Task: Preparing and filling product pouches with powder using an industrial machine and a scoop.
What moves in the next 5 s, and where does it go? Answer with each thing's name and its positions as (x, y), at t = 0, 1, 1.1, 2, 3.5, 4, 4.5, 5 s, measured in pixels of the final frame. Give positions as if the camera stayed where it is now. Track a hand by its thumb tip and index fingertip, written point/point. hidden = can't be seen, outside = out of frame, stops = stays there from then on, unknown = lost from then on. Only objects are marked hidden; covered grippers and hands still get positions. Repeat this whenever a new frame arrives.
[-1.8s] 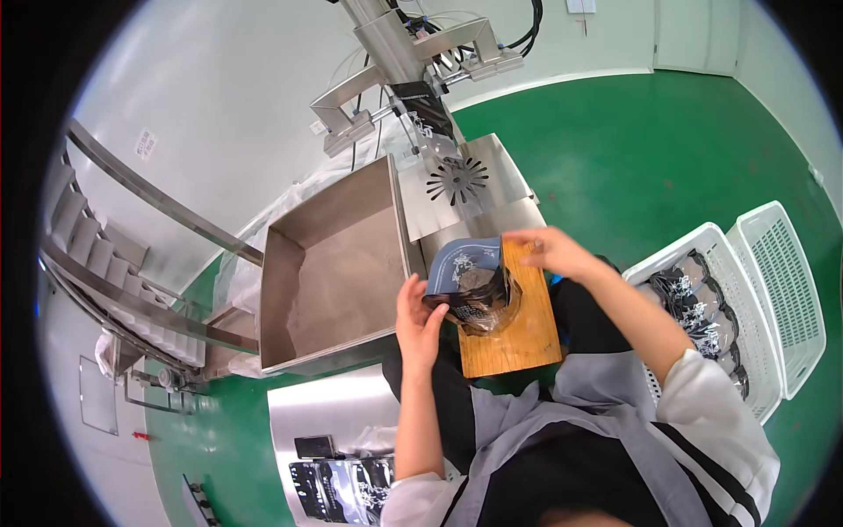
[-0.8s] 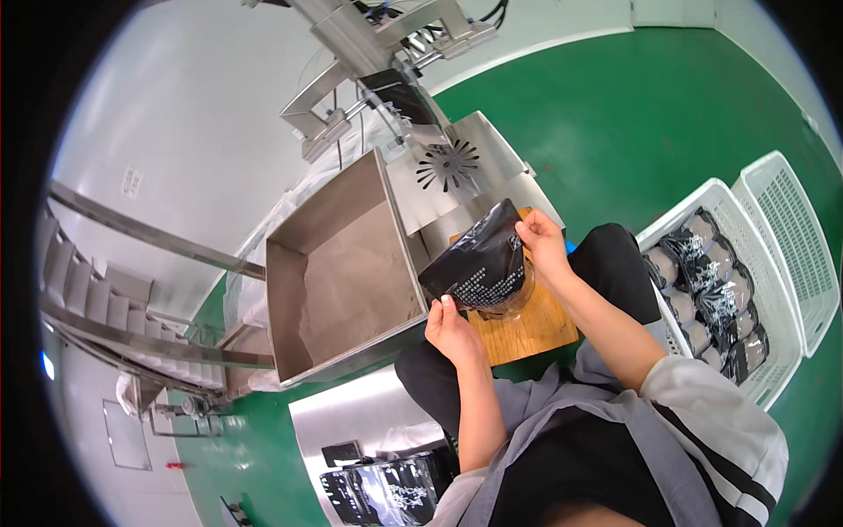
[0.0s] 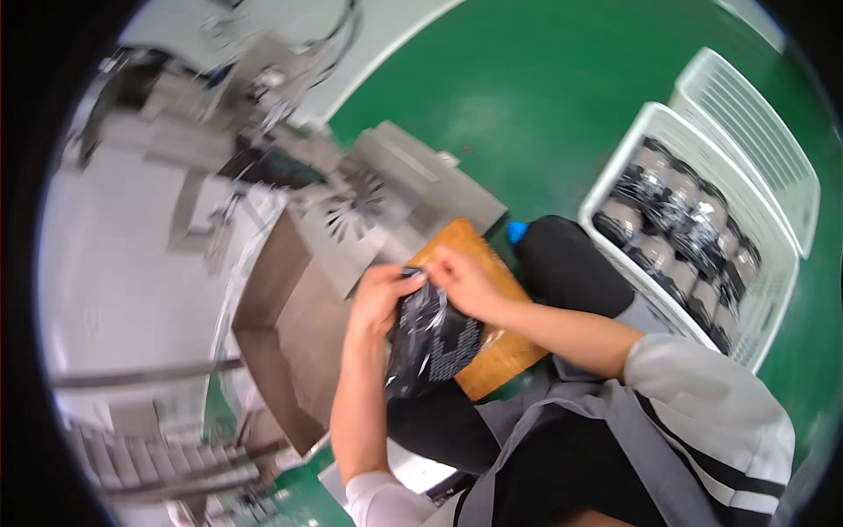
filled black and blue pouch: (432, 340) (453, 363) (461, 367) (764, 255) hidden hidden hidden hidden
empty black and blue pouch: hidden hidden hidden hidden (457, 526) outside (363, 476) (365, 443)
left hand: (424, 278)/(426, 276) (409, 400)/(414, 406) (401, 404)/(407, 411) (711, 179)/(705, 188) (485, 519)/(485, 526) outside (456, 452)/(444, 446) (435, 409)/(444, 410)
right hand: (428, 268)/(441, 272) (434, 289)/(443, 293) (461, 292)/(470, 294) (807, 248)/(817, 256) (569, 231)/(548, 221) (495, 477)/(459, 479) (468, 445)/(425, 454) (440, 409)/(432, 404)

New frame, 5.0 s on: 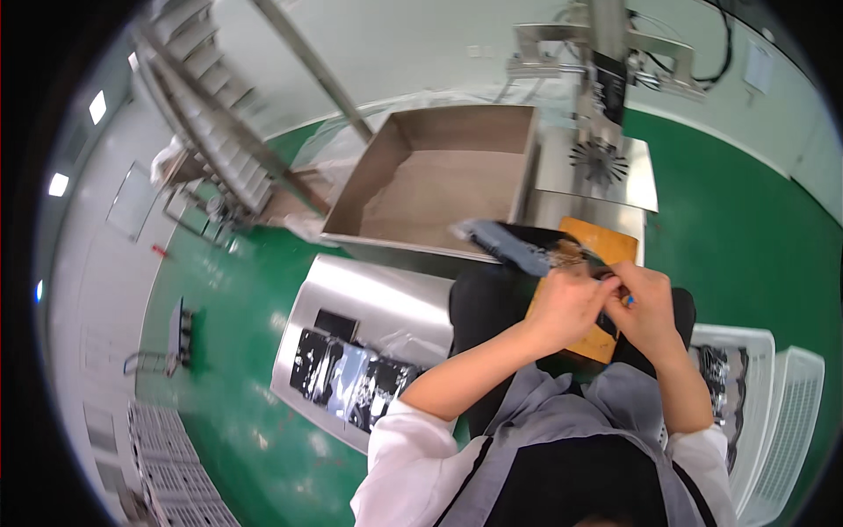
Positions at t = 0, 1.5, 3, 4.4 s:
empty black and blue pouch: (533, 253) (544, 298) (154, 522) (134, 249)
round blue stool: hidden (530, 449) (520, 469) (520, 469)
left hand: (615, 284)/(606, 293) (460, 449)/(447, 460) outside (133, 262)/(132, 261)
right hand: (610, 289)/(616, 280) (577, 306)/(577, 298) unknown

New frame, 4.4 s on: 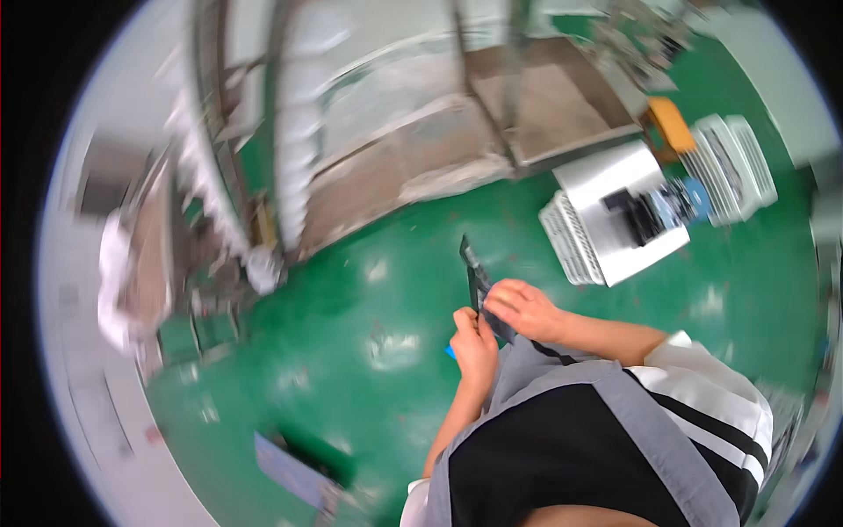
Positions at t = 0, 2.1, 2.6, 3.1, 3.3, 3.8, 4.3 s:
empty black and blue pouch: (479, 287) (374, 357) hidden hidden hidden hidden hidden
metal scoop: hidden hidden hidden (130, 347) (133, 342) (95, 353) (111, 237)
left hand: (479, 317)/(474, 320) (342, 440)/(343, 442) (207, 399)/(209, 401) (141, 362)/(140, 366) (141, 353)/(143, 358) (113, 366)/(113, 366) (115, 325)/(114, 314)
right hand: (502, 312)/(488, 301) (366, 333)/(369, 334) (225, 341)/(228, 343) (172, 367)/(175, 366) (164, 371)/(167, 369) (121, 360)/(122, 354) (117, 259)/(119, 252)

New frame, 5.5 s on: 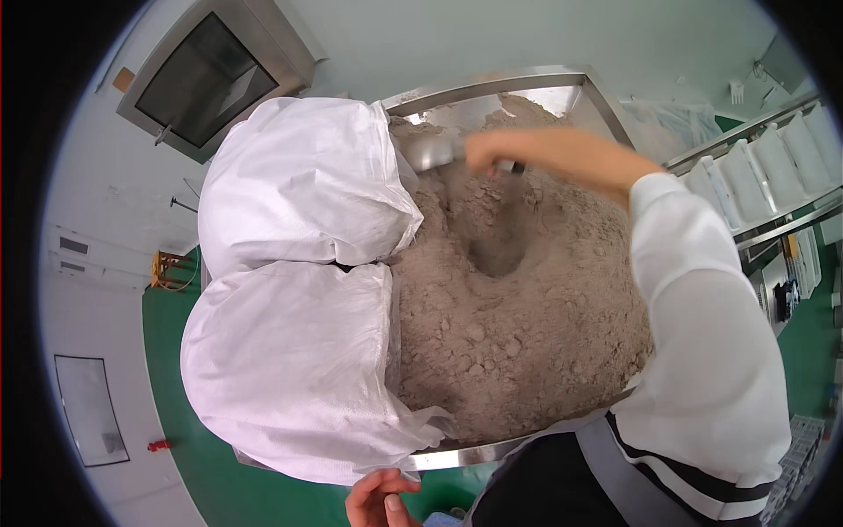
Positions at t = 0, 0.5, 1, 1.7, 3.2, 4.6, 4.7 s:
metal scoop: (441, 150) (473, 215) (413, 141) (469, 200) (483, 153) (482, 215) (469, 187)
left hand: (393, 493)/(380, 475) (394, 509)/(381, 492) (381, 505)/(370, 489) (405, 498)/(397, 481) (398, 437)/(392, 424) (374, 510)/(348, 504) outside/(344, 524)
right hand: (486, 159)/(490, 163) (531, 211)/(538, 214) (428, 181)/(431, 182) (539, 231)/(536, 227) (540, 190)/(537, 183) (558, 214)/(540, 203) (541, 208)/(530, 201)

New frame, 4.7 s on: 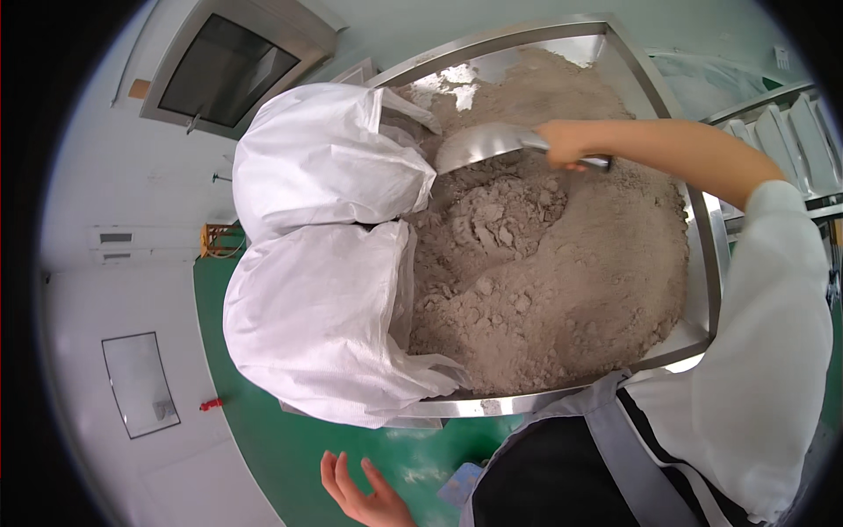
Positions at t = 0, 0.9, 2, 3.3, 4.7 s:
metal scoop: (485, 146) (469, 128) (503, 156) (457, 246) (479, 118)
left hand: (365, 463)/(346, 457) (349, 448)/(333, 441) (437, 426)/(430, 423) (382, 378)/(384, 370) (408, 427)/(407, 420)
right hand: (559, 165)/(550, 157) (540, 134)/(544, 135) (596, 116)/(571, 101) (532, 201)/(511, 198) (556, 127)/(551, 117)

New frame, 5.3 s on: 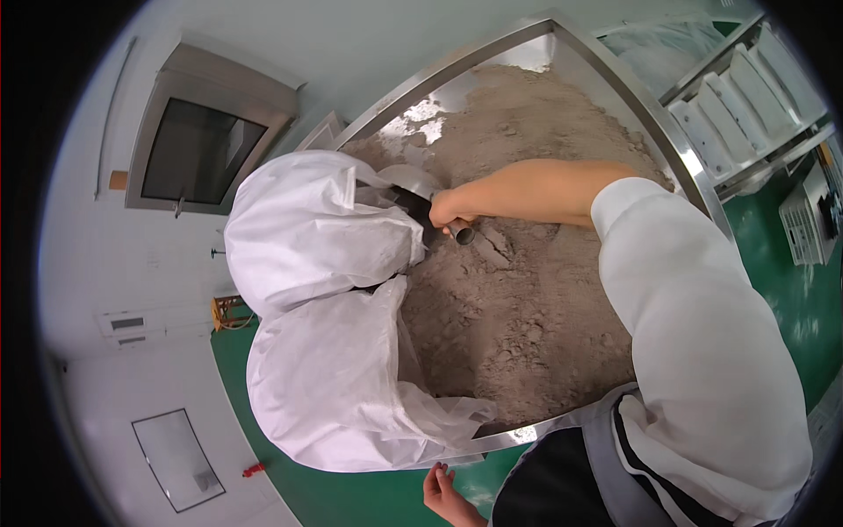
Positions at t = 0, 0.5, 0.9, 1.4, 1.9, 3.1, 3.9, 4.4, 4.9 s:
metal scoop: (415, 184) (394, 166) (366, 200) (444, 157) (470, 171) (407, 171) (405, 179) (378, 178) (427, 183)
white powder sack: (323, 228) (323, 228) (323, 228) (323, 228) (327, 222) (314, 231) (299, 252) (290, 239) (298, 249)
left hand: (441, 473)/(442, 466) (425, 493)/(425, 490) (433, 502)/(430, 501) (302, 280)/(276, 231) (321, 199)/(322, 200) (248, 292)/(240, 280) (183, 304)/(183, 287) (155, 250)/(155, 240) (174, 278)/(178, 268)
right hand: (442, 223)/(443, 227) (403, 211)/(410, 201) (400, 237)/(397, 238) (514, 175)/(509, 171) (511, 139)/(499, 137) (435, 158)/(432, 154) (436, 158)/(431, 156) (414, 172)/(412, 171) (459, 179)/(457, 176)

